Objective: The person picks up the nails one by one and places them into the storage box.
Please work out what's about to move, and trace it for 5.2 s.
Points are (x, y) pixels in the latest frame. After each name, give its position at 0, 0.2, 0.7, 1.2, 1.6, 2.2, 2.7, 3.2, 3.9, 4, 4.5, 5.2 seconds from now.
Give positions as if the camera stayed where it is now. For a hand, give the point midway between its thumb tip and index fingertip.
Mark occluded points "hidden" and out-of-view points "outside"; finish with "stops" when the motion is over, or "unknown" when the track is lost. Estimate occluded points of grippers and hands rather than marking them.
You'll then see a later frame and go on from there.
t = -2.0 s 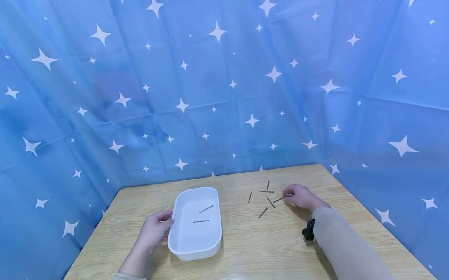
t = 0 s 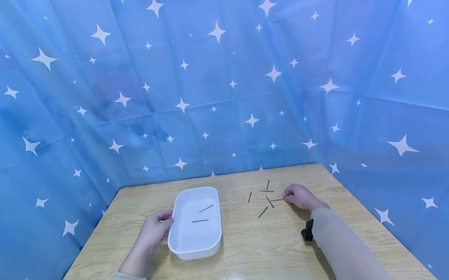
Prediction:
dark metal nail: (278, 200) (278, 200) (278, 199) (278, 198) (278, 195) (275, 190) (270, 182) (267, 178) (259, 180) (257, 180) (250, 183) (238, 186)
right hand: (291, 200) (291, 200) (291, 199) (292, 197) (291, 193) (288, 187) (283, 180) (280, 177) (273, 179) (271, 179) (263, 181) (250, 184)

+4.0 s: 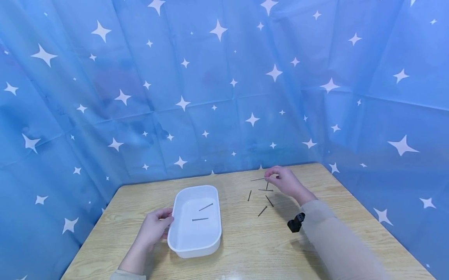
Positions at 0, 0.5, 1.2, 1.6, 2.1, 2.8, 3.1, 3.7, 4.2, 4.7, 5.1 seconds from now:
dark metal nail: (257, 180) (250, 182) (238, 185) (231, 188) (222, 192) (212, 197) (207, 203) (211, 212) (204, 219) stops
right hand: (271, 178) (263, 180) (250, 183) (243, 186) (234, 188) (225, 193) (219, 198) (217, 204) (218, 202) (222, 195) (226, 188)

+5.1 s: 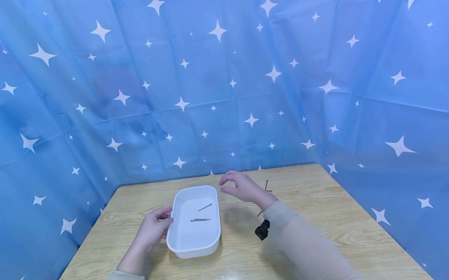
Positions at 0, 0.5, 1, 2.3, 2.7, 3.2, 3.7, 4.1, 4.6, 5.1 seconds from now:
right hand: (225, 188) (233, 179) (243, 176) (262, 179) (266, 181) (271, 185) (275, 191) (275, 195) (276, 199) (276, 204)

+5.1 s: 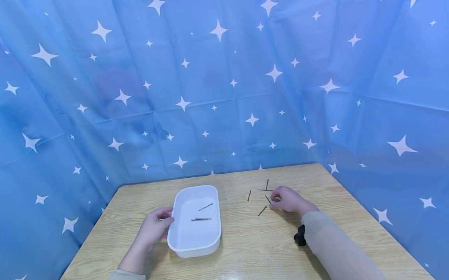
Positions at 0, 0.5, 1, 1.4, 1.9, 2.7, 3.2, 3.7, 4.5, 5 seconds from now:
dark metal nail: (269, 201) (269, 199) (270, 199) (269, 202) (269, 201) (269, 200) (269, 198) (268, 193) (265, 183) (265, 182)
right hand: (277, 204) (278, 205) (280, 205) (282, 205) (282, 204) (284, 202) (284, 201) (283, 196) (279, 186) (278, 185)

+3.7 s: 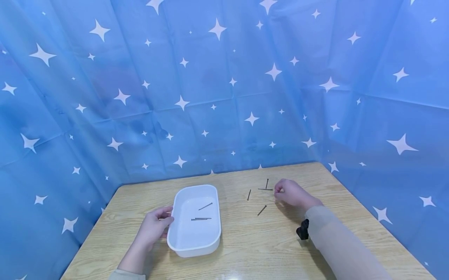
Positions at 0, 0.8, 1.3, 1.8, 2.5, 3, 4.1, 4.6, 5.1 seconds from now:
dark metal nail: (268, 192) (265, 183) (264, 181) (262, 183) (252, 186) (247, 187) (232, 192) (225, 195) (218, 198)
right hand: (282, 196) (278, 186) (278, 184) (275, 185) (266, 189) (260, 191) (245, 195) (238, 198) (231, 201)

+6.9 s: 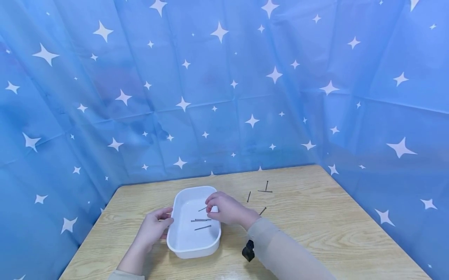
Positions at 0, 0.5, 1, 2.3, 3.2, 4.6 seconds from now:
right hand: (214, 216) (215, 213) (221, 202) (245, 186) (262, 190) (269, 206)

